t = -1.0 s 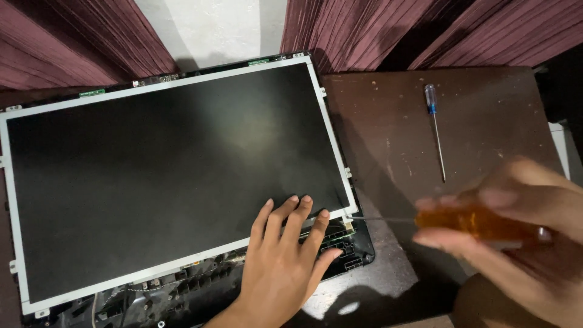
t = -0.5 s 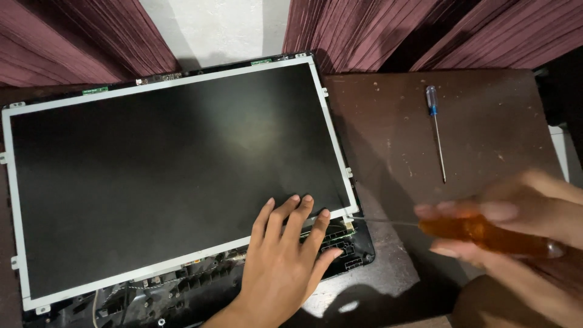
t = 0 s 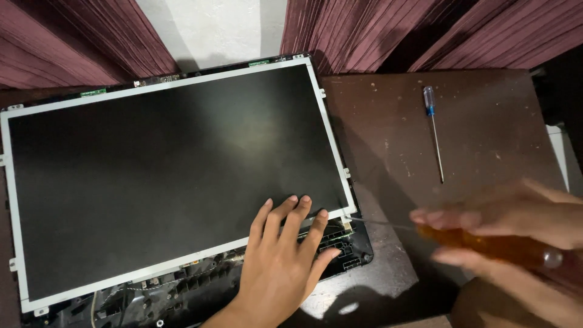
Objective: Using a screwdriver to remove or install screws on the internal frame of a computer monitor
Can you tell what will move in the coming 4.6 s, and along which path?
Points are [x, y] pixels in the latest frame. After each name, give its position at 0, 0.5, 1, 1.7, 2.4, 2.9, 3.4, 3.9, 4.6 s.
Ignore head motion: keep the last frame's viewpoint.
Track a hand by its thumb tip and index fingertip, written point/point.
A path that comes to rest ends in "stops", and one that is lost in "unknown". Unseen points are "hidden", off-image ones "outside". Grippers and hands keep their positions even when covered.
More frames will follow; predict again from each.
orange-handled screwdriver: [455, 238] [451, 213] [454, 222] [446, 220] [442, 216] [446, 225] [434, 233] [441, 244] [435, 236]
right hand: [443, 249]/[441, 219] [457, 230]/[452, 184] [460, 236]/[449, 201] [476, 208]/[433, 221] [438, 246]/[455, 212] [429, 258]/[443, 213] [451, 235]/[406, 209] [455, 257]/[433, 230] [422, 265]/[428, 215]

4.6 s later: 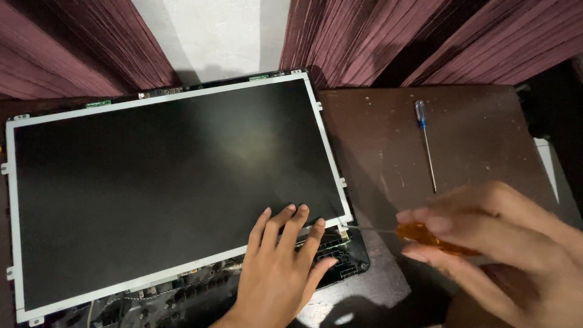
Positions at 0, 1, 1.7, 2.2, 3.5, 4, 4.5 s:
orange-handled screwdriver: [426, 236] [434, 229] [424, 224] [427, 231] [421, 234] [427, 232] [443, 226]
right hand: [416, 265]/[419, 215] [432, 260]/[434, 202] [417, 251]/[414, 206] [417, 250]/[433, 207] [402, 260]/[413, 236] [396, 250]/[446, 202] [437, 241]/[454, 206]

